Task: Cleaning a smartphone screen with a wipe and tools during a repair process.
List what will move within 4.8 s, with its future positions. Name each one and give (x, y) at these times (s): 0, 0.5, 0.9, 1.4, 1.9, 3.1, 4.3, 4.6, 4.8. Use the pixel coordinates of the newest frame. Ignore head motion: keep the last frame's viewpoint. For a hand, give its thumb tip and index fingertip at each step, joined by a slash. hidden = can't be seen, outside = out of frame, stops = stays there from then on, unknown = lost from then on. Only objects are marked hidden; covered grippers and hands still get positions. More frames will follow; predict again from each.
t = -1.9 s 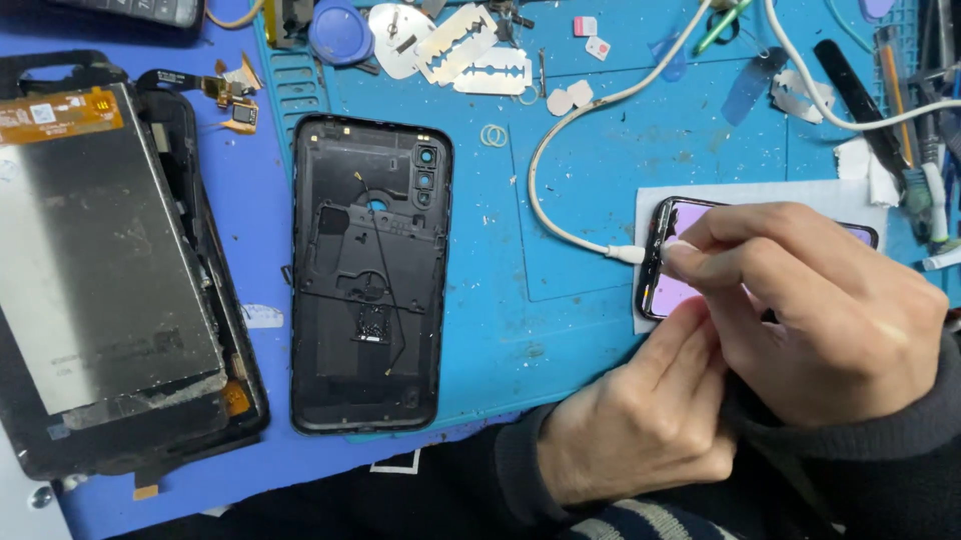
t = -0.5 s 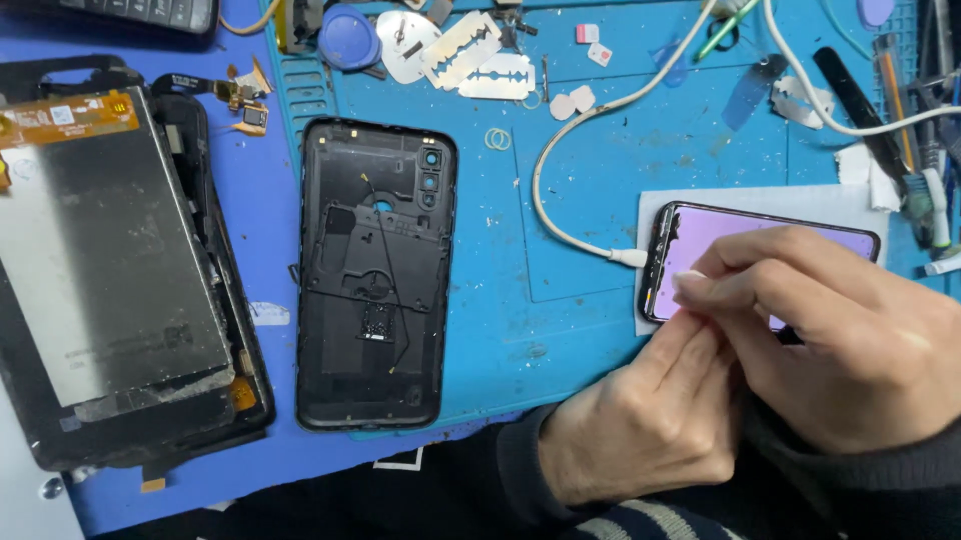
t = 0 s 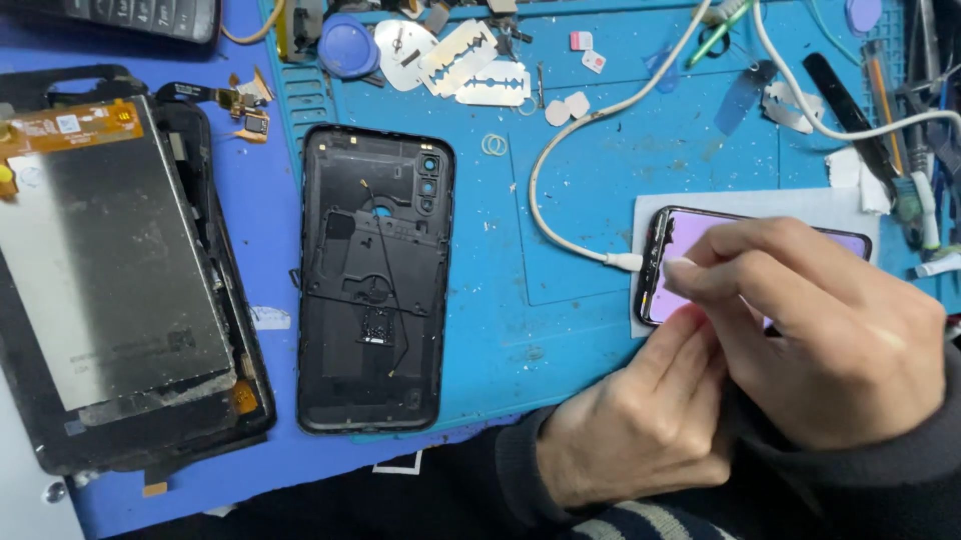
small white folded wipe: (676, 268) (669, 253) (671, 261) (673, 251) (691, 278) (683, 264) (832, 279) (831, 301) (854, 294)
left hand: (703, 433)/(715, 344) (702, 429)/(709, 346) (696, 431)/(705, 346) (703, 428)/(708, 346) (707, 415)/(714, 338) (706, 428)/(710, 345) (746, 417)/(770, 342) (782, 404)/(805, 337) (790, 415)/(819, 350)
right hand: (694, 273)/(710, 274) (693, 270)/(693, 257) (694, 274)/(700, 268) (695, 271)/(693, 255) (697, 283)/(704, 270) (686, 272)/(694, 259) (806, 311)/(844, 305) (834, 319)/(897, 301) (822, 320)/(870, 323)

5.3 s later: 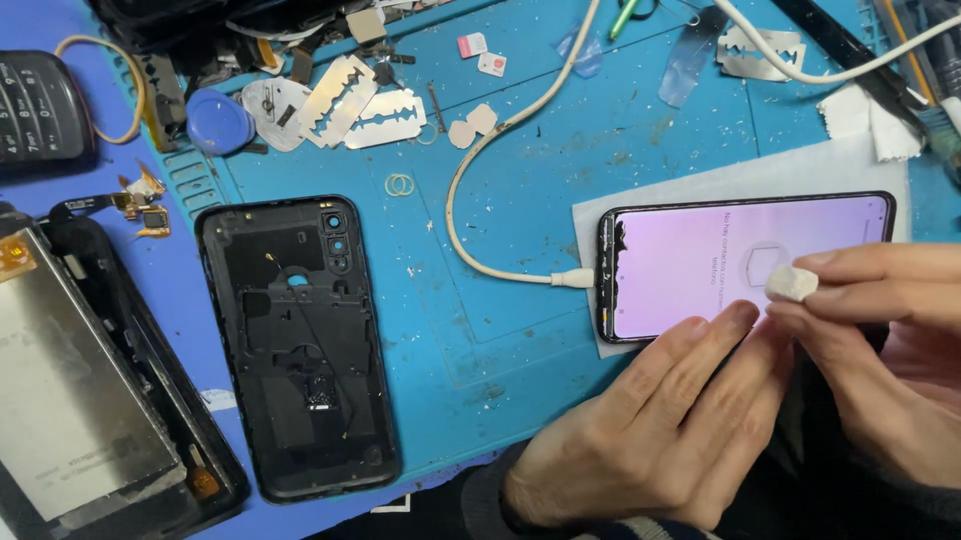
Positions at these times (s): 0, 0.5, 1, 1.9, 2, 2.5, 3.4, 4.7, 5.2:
small white folded wipe: (790, 283) (659, 303) (644, 299) (605, 277) (601, 274) (616, 285) (608, 270) (591, 257) (595, 254)
left hand: (752, 411)/(768, 339) (735, 417)/(723, 358) (707, 416)/(703, 348) (682, 437)/(687, 348) (680, 434)/(682, 349) stops
right hand: (788, 307)/(809, 294) (686, 327)/(676, 296) (672, 315)/(656, 292) (632, 282)/(627, 283) (641, 285)/(626, 276) (646, 299)/(630, 282) (637, 285)/(620, 270) (631, 268)/(622, 265) (628, 265)/(612, 257)

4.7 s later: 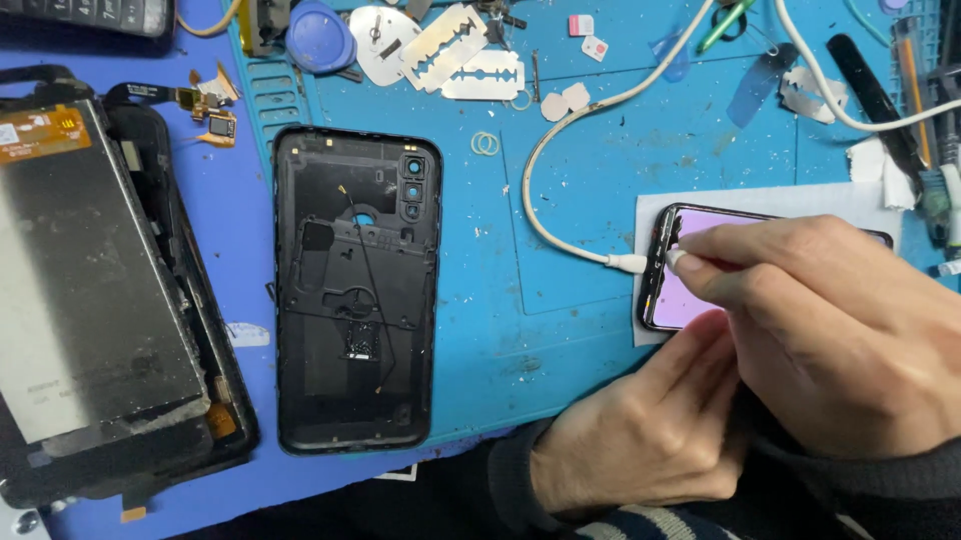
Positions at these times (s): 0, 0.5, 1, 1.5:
small white folded wipe: (674, 258) (679, 256) (757, 264) (731, 272)
left hand: (713, 440)/(725, 355) (719, 440)/(728, 358) (735, 430)/(751, 345) (768, 423)/(772, 365)
right hand: (712, 274)/(712, 269) (709, 271)/(702, 260) (763, 288)/(766, 263) (747, 290)/(746, 264)

